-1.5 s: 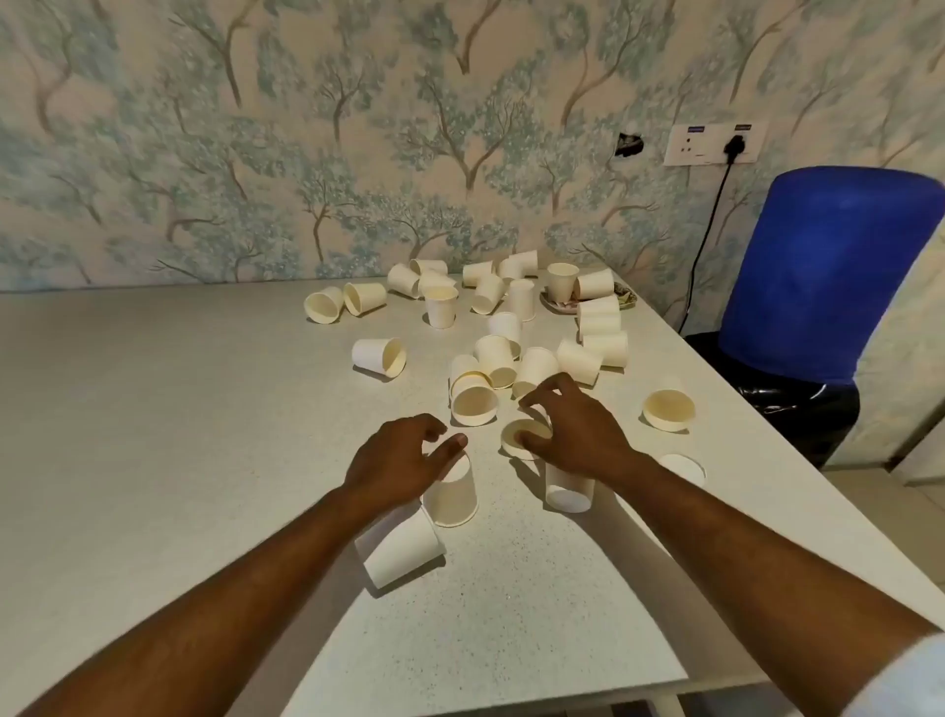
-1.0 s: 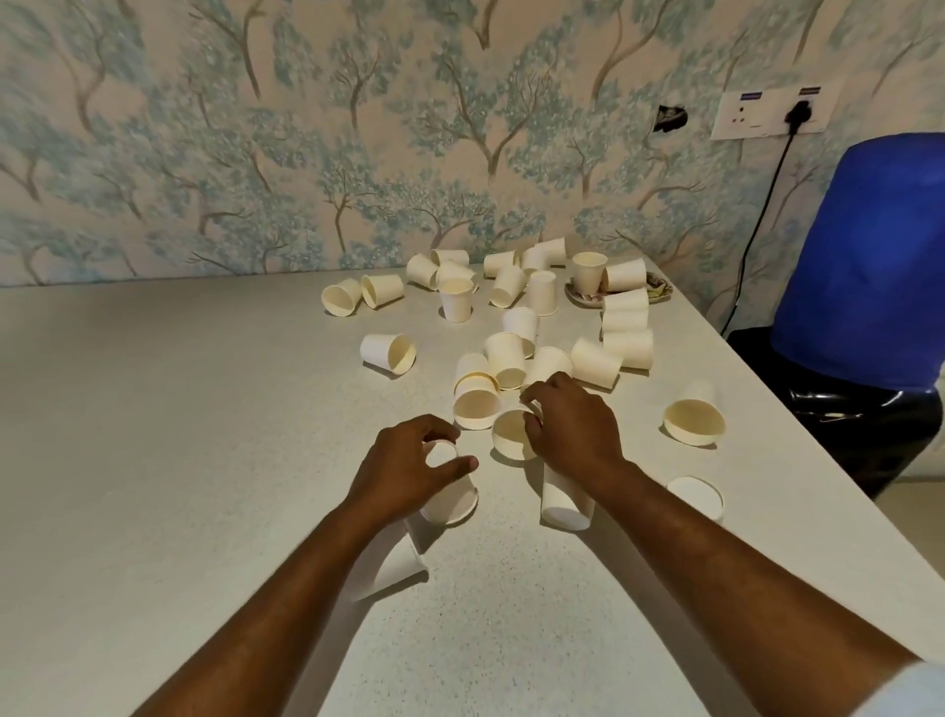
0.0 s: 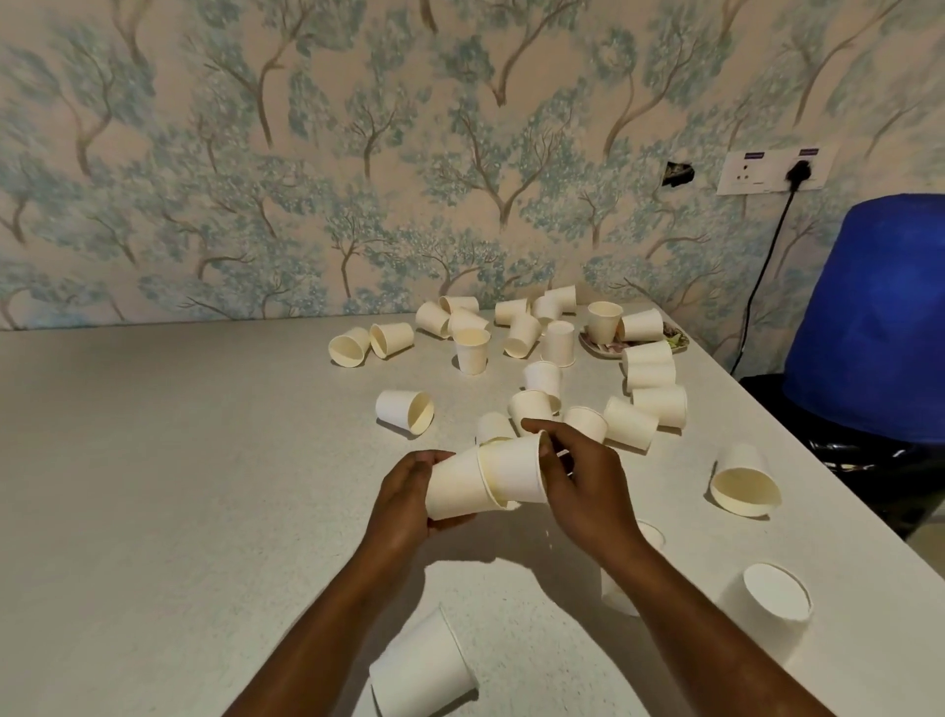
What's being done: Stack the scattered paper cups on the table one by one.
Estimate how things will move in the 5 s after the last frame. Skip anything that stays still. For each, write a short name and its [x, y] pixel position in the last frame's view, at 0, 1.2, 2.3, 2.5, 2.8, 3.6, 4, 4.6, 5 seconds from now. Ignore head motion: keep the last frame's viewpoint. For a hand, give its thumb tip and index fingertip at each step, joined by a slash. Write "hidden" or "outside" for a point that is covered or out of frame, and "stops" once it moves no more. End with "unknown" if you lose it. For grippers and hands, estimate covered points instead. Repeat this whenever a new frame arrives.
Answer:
white paper cup: [461, 485] [414, 498] [434, 495] [441, 499] [446, 501] [446, 518] [434, 524] [463, 523] [522, 527]
nested white paper cups: [495, 430] [499, 460] [501, 486] hidden hidden hidden hidden hidden hidden
white paper cup: [628, 572] [628, 572] [628, 572] [628, 572] [628, 572] [608, 554] [571, 486] [520, 495] hidden
left hand: [441, 466]/[449, 457] [438, 522]/[418, 472] [456, 519]/[443, 469] [466, 528]/[450, 472] [469, 528]/[450, 473] [469, 551]/[449, 493] [462, 560]/[438, 498] [503, 553]/[464, 485] [543, 527]/[513, 449]
right hand: [542, 439]/[525, 419] [504, 471]/[487, 423] [506, 472]/[492, 468] [490, 480]/[480, 462] [489, 483]/[485, 455] [603, 550]/[621, 506] [592, 502]/[606, 503] [546, 509]/[533, 471] [522, 523]/[568, 445]

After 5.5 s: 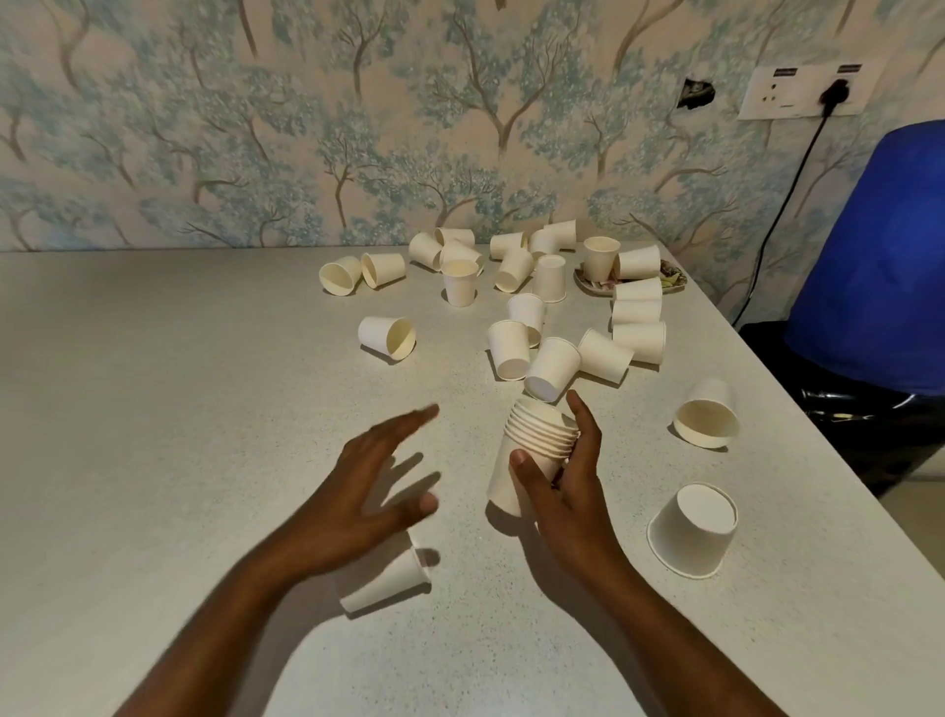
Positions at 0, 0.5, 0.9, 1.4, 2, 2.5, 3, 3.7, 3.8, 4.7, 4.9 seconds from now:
white paper cup: [521, 473] [510, 497] [485, 516] [462, 475] [450, 467] [497, 478] [536, 476] hidden hidden hidden hidden
white paper cup: [382, 575] [398, 511] [412, 425] [449, 442] hidden hidden hidden hidden hidden hidden hidden
white paper cup: [692, 529] [692, 529] [692, 529] [692, 529] [692, 529] [676, 509] [674, 496] [612, 476] [608, 473] [566, 443] [567, 448]
left hand: [437, 499]/[423, 404] [421, 478]/[407, 460] [375, 404]/[386, 429] [416, 431]/[431, 448] [438, 463]/[440, 437] [470, 462]/[471, 439] [512, 460]/[506, 439] [574, 469]/[564, 441] [586, 479]/[561, 440] [546, 456]/[526, 423] [547, 460]/[529, 427]
right hand: [515, 456]/[567, 395] [490, 481]/[546, 406] [455, 510]/[498, 429] [419, 485]/[468, 413] [419, 477]/[469, 418] [632, 470]/[671, 441] [661, 471]/[702, 442] [634, 455]/[636, 443] [633, 452]/[635, 435] [685, 419]/[699, 386] [681, 407]/[722, 387]

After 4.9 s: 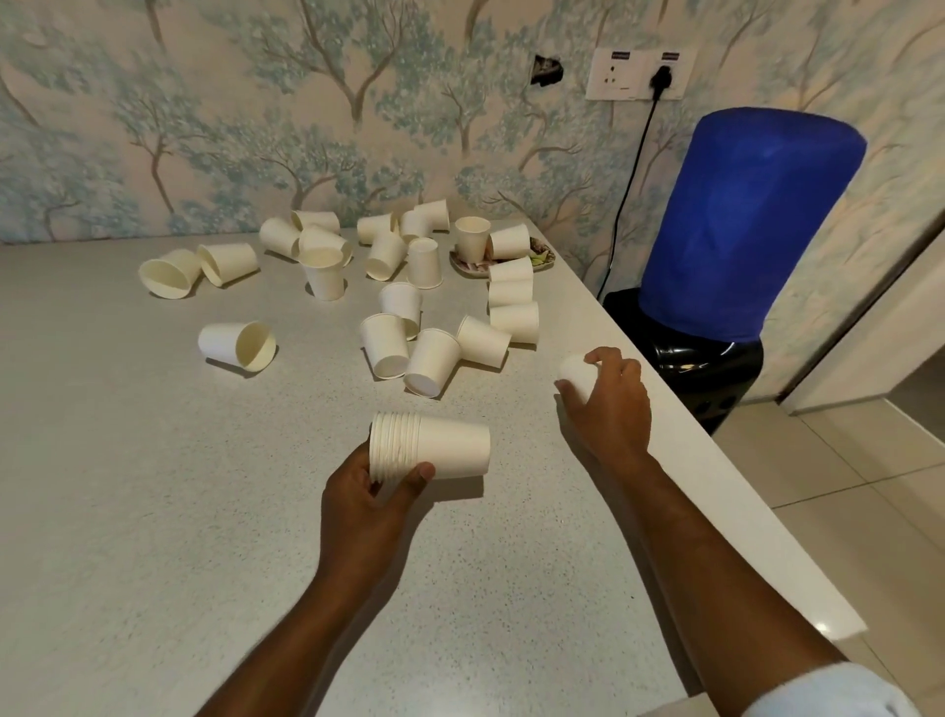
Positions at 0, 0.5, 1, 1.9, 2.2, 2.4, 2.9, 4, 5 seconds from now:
white paper cup: [452, 448] [468, 448] [440, 426] hidden hidden hidden hidden hidden hidden
white paper cup: [580, 375] [528, 411] [493, 402] [500, 407] [474, 427] [464, 424] [432, 401] hidden hidden
white paper cup: [483, 342] [483, 342] [483, 342] [483, 342] [478, 341] [473, 342] [509, 367] [459, 423] [460, 395]
white paper cup: [515, 322] [515, 322] [515, 322] [515, 322] [515, 322] [515, 322] [515, 322] [507, 335] [501, 361]
left hand: [430, 468]/[406, 437] [445, 473]/[417, 435] [433, 452]/[389, 417] [491, 427]/[434, 409] [465, 451]/[414, 434] [453, 449]/[408, 430] [412, 423]/[375, 405] [439, 434]/[404, 403] [445, 413]/[414, 395]
right hand: [558, 386]/[591, 361] [546, 394]/[525, 409] [503, 403]/[484, 398] [528, 355]/[519, 340] [492, 366]/[495, 320] [484, 371]/[494, 331] [527, 383]/[531, 348] [506, 364]/[510, 319] [512, 362]/[542, 347]

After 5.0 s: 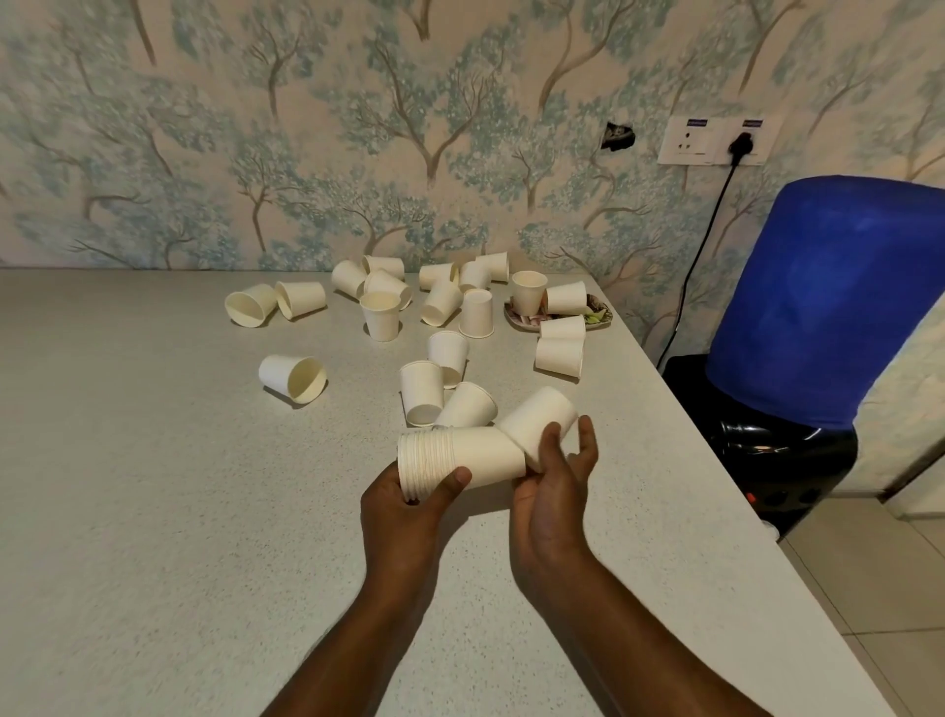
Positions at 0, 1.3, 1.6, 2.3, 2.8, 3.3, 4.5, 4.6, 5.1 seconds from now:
white paper cup: [537, 423] [431, 428] [425, 430] [444, 438] hidden hidden hidden hidden hidden
white paper cup: [558, 356] [554, 355] [560, 369] [511, 381] [445, 419] [407, 417] [419, 441] [422, 449] [430, 445]
white paper cup: [563, 330] [563, 330] [563, 330] [563, 330] [563, 330] [563, 330] [559, 358] [555, 365] [486, 389]
left hand: [467, 474]/[440, 450] [397, 455]/[401, 453] [393, 459]/[393, 455] [414, 468]/[403, 462] [406, 461]/[407, 455] [371, 448]/[358, 438] [404, 484]/[377, 474] [408, 492]/[377, 483] [403, 492]/[376, 474]
right hand: [545, 428]/[580, 414] [559, 385]/[564, 337] [556, 393]/[572, 360] [521, 372]/[509, 368] [430, 437]/[458, 397] [489, 388]/[481, 379] [554, 382]/[575, 345] [549, 386]/[578, 348] [485, 393]/[490, 379]

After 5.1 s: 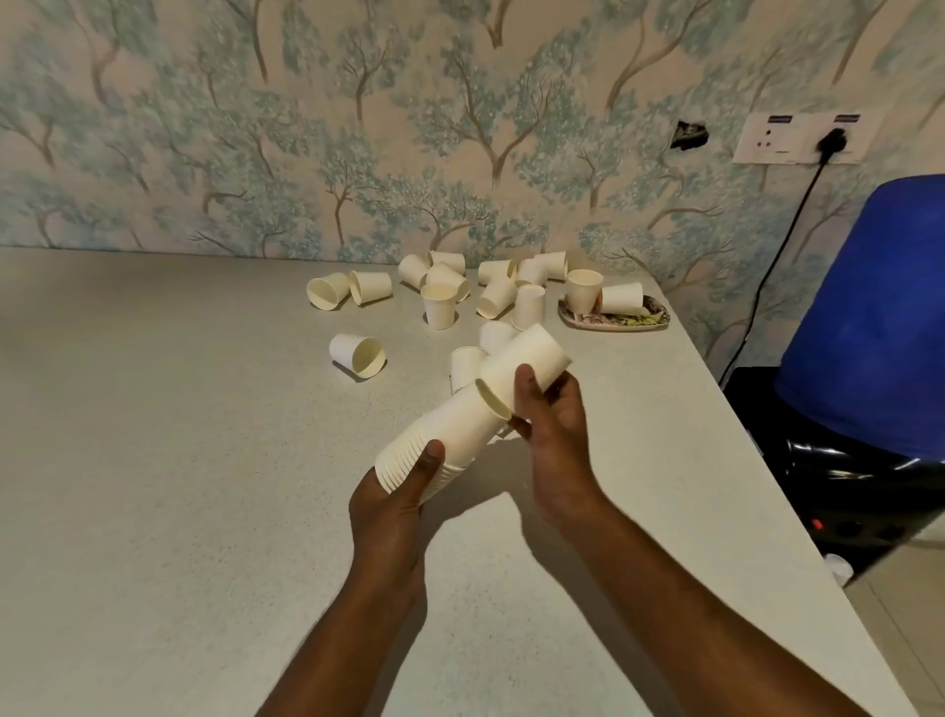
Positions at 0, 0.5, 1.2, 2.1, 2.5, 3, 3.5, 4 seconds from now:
white paper cup: [523, 370] [426, 429] [472, 527] [579, 501] [554, 500] [560, 487] [547, 480] [524, 473]
white paper cup: [511, 394] [511, 394] [511, 394] [524, 356] [535, 396] hidden hidden hidden
white paper cup: [467, 365] [467, 365] [467, 365] [467, 365] [467, 365] [453, 370] [444, 376] [507, 393]
left hand: [438, 449]/[417, 437] [375, 449]/[353, 423] [472, 481]/[463, 394] [511, 326]/[513, 324] [519, 388]/[535, 393] [455, 326]/[453, 319] [433, 349]/[430, 359] [483, 378]/[500, 391]
right hand: [518, 370]/[528, 361] [395, 451]/[453, 413] [449, 440]/[470, 420] [541, 427]/[559, 403] [512, 420]/[538, 389] [525, 407]/[548, 390] [508, 411]/[530, 395] [469, 413]/[497, 391]

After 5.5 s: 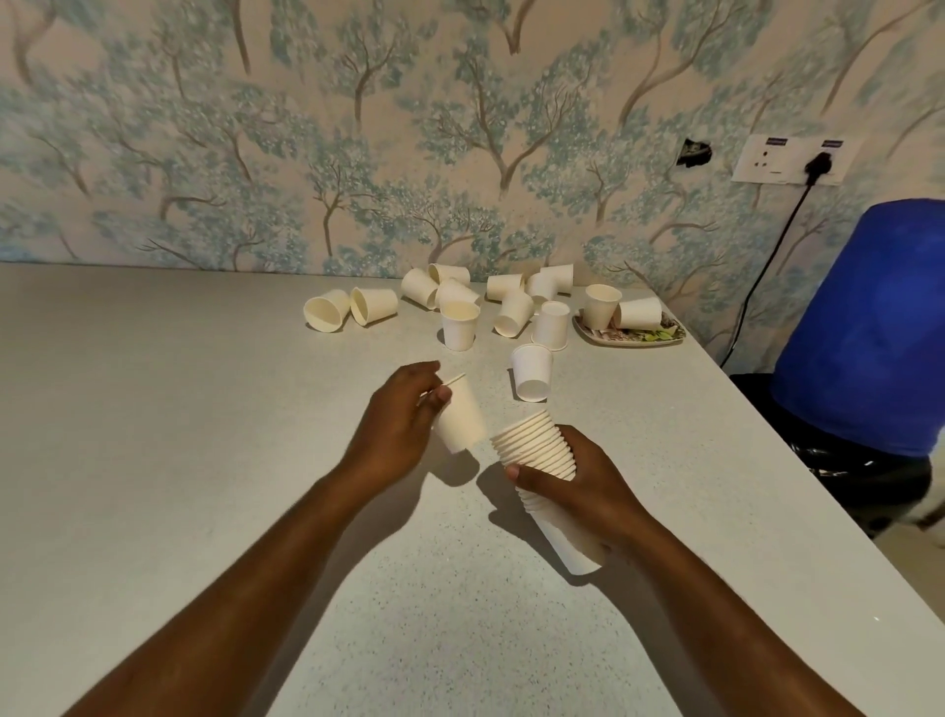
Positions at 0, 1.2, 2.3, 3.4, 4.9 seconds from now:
white paper cup: [569, 538] [482, 497] [269, 382] [299, 361] hidden
white paper cup: [326, 309] [326, 309] [326, 309] [337, 326] [377, 340]
left hand: [443, 387]/[442, 373] [457, 488]/[399, 418] [242, 366]/[204, 363] [258, 357]/[222, 361] [335, 353]/[269, 357]
right hand: [513, 466]/[528, 436] [466, 394]/[447, 406] [308, 342]/[310, 338] [336, 347]/[348, 339] [379, 357]/[397, 319]

